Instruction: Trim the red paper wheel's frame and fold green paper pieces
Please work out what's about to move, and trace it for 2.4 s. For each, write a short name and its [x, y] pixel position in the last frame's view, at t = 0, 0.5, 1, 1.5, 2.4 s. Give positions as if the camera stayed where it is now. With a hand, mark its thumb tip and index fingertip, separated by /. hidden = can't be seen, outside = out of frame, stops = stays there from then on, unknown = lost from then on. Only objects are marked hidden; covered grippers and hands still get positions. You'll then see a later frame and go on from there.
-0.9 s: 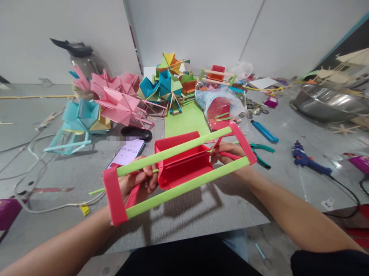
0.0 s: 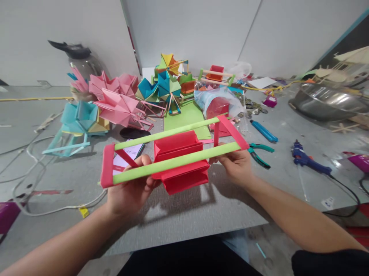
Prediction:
right hand: [214, 154]/[213, 159] [215, 152]/[212, 151] [213, 154]/[211, 154] [212, 154]/[213, 154] [214, 150]/[215, 147]

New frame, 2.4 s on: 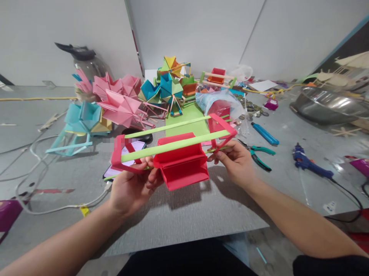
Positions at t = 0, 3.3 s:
red paper wheel with red and green frame: [179, 158] [195, 162]
left hand: [150, 164]/[147, 168] [162, 167]/[160, 169]

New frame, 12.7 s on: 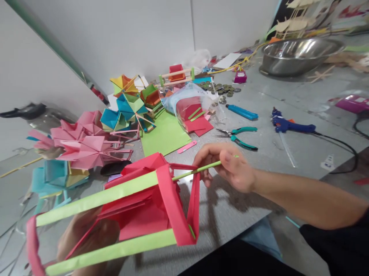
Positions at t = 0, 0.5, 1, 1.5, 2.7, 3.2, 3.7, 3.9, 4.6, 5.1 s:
red paper wheel with red and green frame: [131, 204] [134, 203] [135, 202] [137, 192] [147, 186] stops
right hand: [222, 152]/[195, 170] [217, 149]/[196, 168] [220, 147]/[198, 166] [210, 180]/[198, 170] [201, 179]/[207, 177] [196, 176]/[204, 159] [194, 175]/[197, 174] [196, 176]/[202, 165] [201, 177]/[205, 174] [202, 176]/[205, 174]

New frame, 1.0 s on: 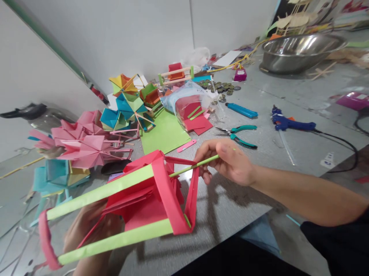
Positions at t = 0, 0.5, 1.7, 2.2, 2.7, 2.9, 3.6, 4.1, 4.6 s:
red paper wheel with red and green frame: [134, 199] [137, 190] [147, 184] stops
right hand: [217, 145]/[196, 164] [207, 177]/[196, 168] [199, 177]/[205, 175] [194, 174]/[202, 157] [192, 173]/[196, 172] [194, 173]/[200, 163] [199, 175]/[203, 171] [200, 174]/[203, 172] [198, 173]/[201, 166]

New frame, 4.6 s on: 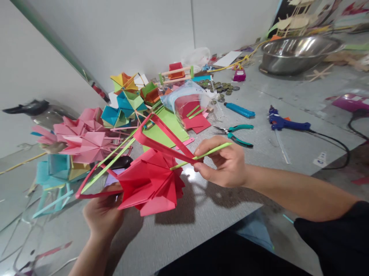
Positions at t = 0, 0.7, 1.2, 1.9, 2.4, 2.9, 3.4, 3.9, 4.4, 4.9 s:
left hand: [129, 191]/[126, 189] [123, 192]/[122, 188] [122, 189]/[122, 189] [121, 190]/[120, 191] [125, 192]/[124, 190] [129, 193]/[126, 189] [129, 193]/[126, 189] [128, 191]/[126, 188] [132, 189]/[128, 189] [122, 190]/[120, 190]
right hand: [193, 167]/[195, 160] [185, 166]/[191, 157] [188, 162]/[191, 159] [189, 162]/[190, 159] [194, 162]/[198, 148] [196, 164]/[200, 160] [195, 166]/[201, 160] [196, 165]/[201, 161] [195, 164]/[200, 160] [192, 164]/[198, 148]

